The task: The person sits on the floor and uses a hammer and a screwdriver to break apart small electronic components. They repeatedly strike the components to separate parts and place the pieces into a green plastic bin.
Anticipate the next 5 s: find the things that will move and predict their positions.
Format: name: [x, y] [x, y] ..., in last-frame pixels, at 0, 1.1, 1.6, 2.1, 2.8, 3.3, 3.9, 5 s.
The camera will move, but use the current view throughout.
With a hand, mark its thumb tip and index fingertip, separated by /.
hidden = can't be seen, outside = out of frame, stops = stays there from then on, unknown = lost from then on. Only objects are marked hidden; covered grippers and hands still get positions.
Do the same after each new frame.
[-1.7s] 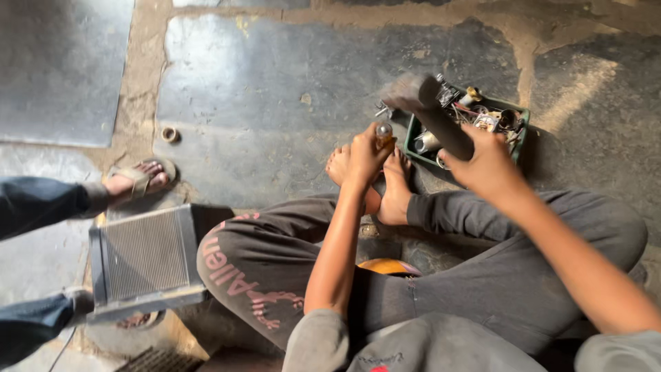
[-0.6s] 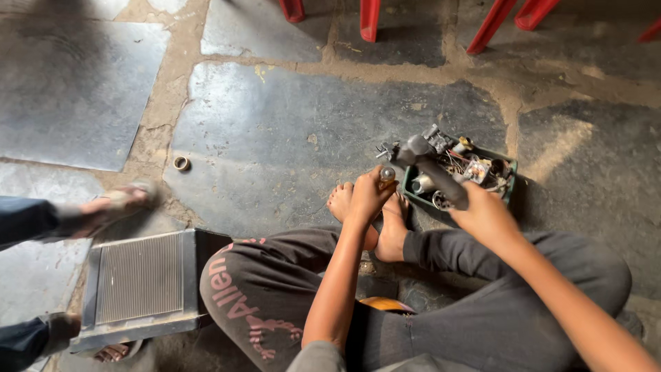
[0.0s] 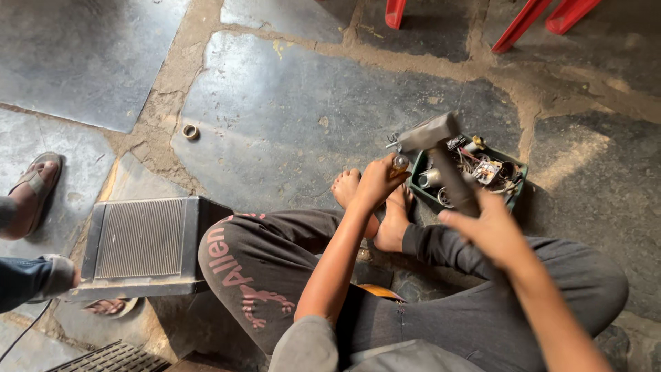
hammer with dark handle: [456, 186] [424, 251] [459, 255] [449, 200] [440, 219] [429, 222] [423, 223] [418, 221]
right hand: [442, 218]/[450, 204] [412, 266]/[415, 252] [439, 271]/[441, 252] [439, 206]/[438, 212] [422, 234]/[428, 213] [416, 220]/[416, 213] [406, 240]/[414, 222] [398, 231]/[410, 234]

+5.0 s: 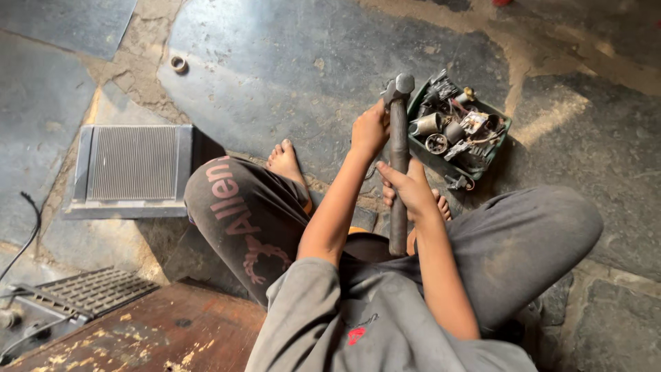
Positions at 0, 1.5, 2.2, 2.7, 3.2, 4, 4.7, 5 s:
hammer with dark handle: [399, 155] [402, 157] [402, 161] [409, 174] [377, 186] [376, 177] stops
screwdriver with orange handle: hidden [387, 111] [389, 118] [362, 108] [350, 126] [334, 151] stops
metal component with green circuit board: [373, 139] [373, 139] [373, 139] [373, 139] [373, 139] [359, 148] [437, 130] [451, 105]
left hand: [392, 116]/[386, 105] [391, 118]/[381, 107] [390, 125]/[384, 115] [368, 107]/[351, 99] [347, 143]/[325, 119] [360, 159]/[345, 128] [427, 119]/[418, 125] [446, 112]/[429, 101]
right hand: [380, 163]/[390, 167] [379, 166]/[393, 166] [376, 176]/[389, 174] [398, 164]/[399, 170] [364, 178]/[364, 183] [372, 169]/[392, 163] [336, 198]/[341, 192] [316, 188]/[322, 184]

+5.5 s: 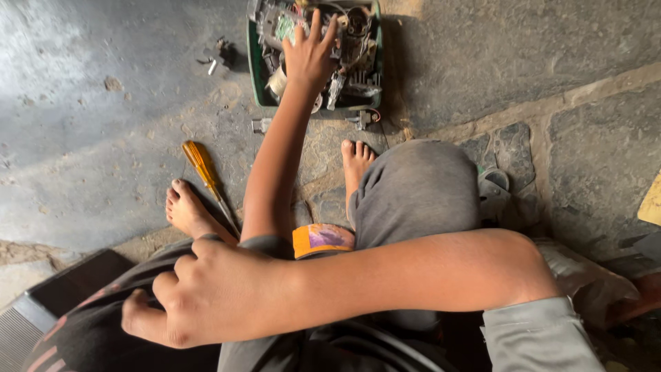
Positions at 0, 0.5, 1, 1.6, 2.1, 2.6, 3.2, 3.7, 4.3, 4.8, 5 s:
hammer with dark handle: [262, 126] [262, 126] [262, 126] [262, 126] [262, 126] [262, 126] [262, 126] [274, 174] [283, 174] [268, 191] [270, 203]
screwdriver with orange handle: [209, 181] [209, 181] [209, 181] [209, 181] [209, 181] [210, 181] [200, 171] [192, 135] [172, 150] [186, 156] [179, 154]
small rectangular grey module with wires: [336, 90] [336, 90] [339, 89] [349, 87] [156, 88] [221, 161] stops
left hand: [329, 60]/[336, 13] [333, 33]/[330, 22] [321, 53]/[313, 42] [315, 131]/[313, 87] [141, 82]/[135, 76] [204, 168]/[197, 168] [209, 156]/[190, 148] [196, 104]/[187, 107] [197, 133]/[171, 128] [207, 134]/[175, 127] [199, 132]/[173, 129]
right hand: [163, 311]/[147, 300] [182, 299]/[194, 295] [196, 308]/[201, 301] [220, 368]/[213, 363] outside/[237, 369] [279, 325]/[282, 318] [285, 207]/[287, 184] [268, 181]/[295, 170] [269, 158]/[271, 164] [268, 190]/[279, 179] [270, 193]/[284, 191]

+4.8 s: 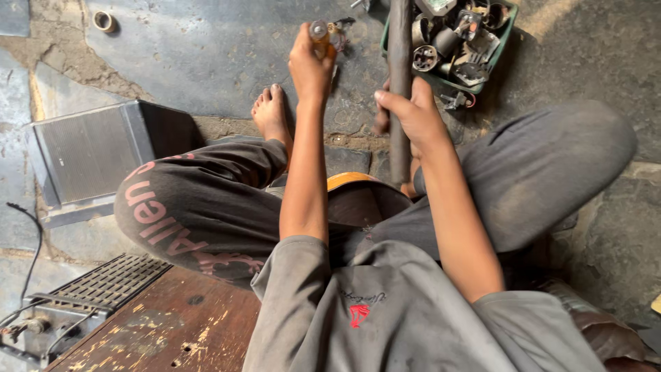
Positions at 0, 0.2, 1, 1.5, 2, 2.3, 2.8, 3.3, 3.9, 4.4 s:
hammer with dark handle: [400, 77] [401, 83] [377, 83] [380, 84] [382, 87] [362, 95] [369, 85] [386, 96] [385, 34] [394, 80]
screwdriver with orange handle: [321, 43] [316, 40] [313, 43] [318, 41] [308, 50] [315, 49] [319, 50] [310, 44] [310, 40] [310, 38]
left hand: [330, 46]/[312, 25] [324, 42]/[308, 28] [326, 37]/[304, 28] [331, 39]/[306, 26] [319, 45]/[301, 39] [327, 43]/[307, 28] [330, 47]/[312, 32] [322, 43]/[302, 30] [323, 35]/[302, 23] [319, 36]/[303, 31]
right hand: [381, 93]/[389, 92] [385, 93]/[391, 101] [358, 112]/[368, 105] [361, 109]/[372, 101] [362, 108]/[372, 103] [347, 121]/[358, 113] [369, 113]/[384, 97] [368, 122]/[380, 115] [375, 80]/[380, 67] [381, 115]/[389, 104]

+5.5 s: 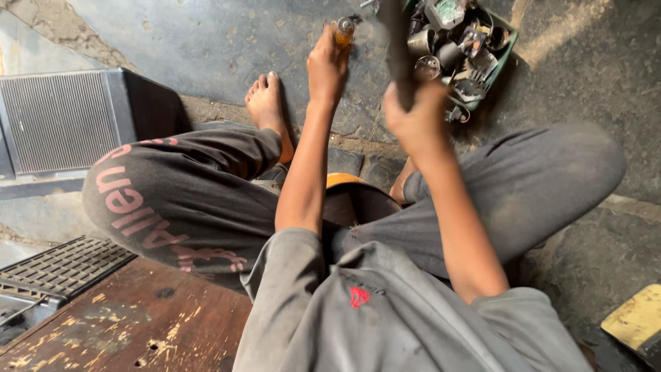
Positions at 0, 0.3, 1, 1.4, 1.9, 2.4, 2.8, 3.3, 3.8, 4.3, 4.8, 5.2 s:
hammer with dark handle: [399, 57] [477, 70] [398, 82] [389, 59] [411, 95] [471, 33] [474, 40] [427, 88] [391, 101] [366, 50] [431, 82] [418, 106]
screwdriver with orange handle: [343, 37] [334, 41] [334, 38] [349, 43] [328, 39] [338, 45] [319, 30] [305, 37] [313, 47] [321, 37] [308, 27] [310, 70]
left hand: [348, 43]/[336, 29] [341, 39]/[326, 27] [342, 42]/[330, 30] [355, 51]/[345, 38] [337, 43]/[324, 31] [341, 49]/[330, 27] [331, 25]/[314, 13] [317, 28]/[301, 20] [323, 41]/[307, 25] [326, 42]/[314, 22] [323, 27]/[304, 29] [326, 70]/[308, 55]
right hand: [382, 93]/[397, 90] [440, 87]/[452, 93] [380, 117]/[397, 110] [379, 102]/[396, 85] [389, 119]/[403, 117] [412, 78]/[433, 84] [430, 81]/[445, 87] [398, 120]/[410, 123] [369, 135]/[381, 132] [362, 81]/[378, 70] [401, 120]/[413, 122] [394, 137]/[403, 142]

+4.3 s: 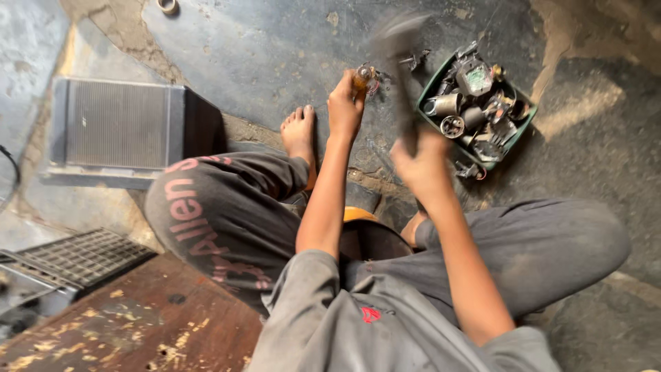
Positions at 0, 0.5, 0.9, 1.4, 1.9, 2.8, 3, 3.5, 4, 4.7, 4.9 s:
hammer with dark handle: [407, 109] [459, 143] [443, 161] [454, 161] [461, 160] [386, 149] [389, 156] [386, 153] [381, 146] [462, 169] [467, 172]
screwdriver with orange handle: [360, 85] [349, 74] [343, 109] [358, 159] [402, 137] [374, 153] [375, 155] [372, 151] [362, 139] [393, 126] [387, 139]
left hand: [364, 90]/[357, 72] [363, 76]/[345, 75] [357, 111]/[343, 96] [386, 139]/[381, 138] [431, 116]/[422, 122] [380, 116]/[381, 120] [384, 120]/[390, 124] [376, 116]/[379, 121] [376, 112]/[370, 106] [417, 126]/[396, 117] [409, 143]/[390, 136]
right hand: [398, 133]/[414, 127] [427, 172]/[438, 175] [418, 185]/[425, 191] [425, 185]/[434, 188] [439, 172]/[446, 160] outside outside outside outside/[466, 369] [434, 175]/[444, 176] [442, 178]/[451, 178]

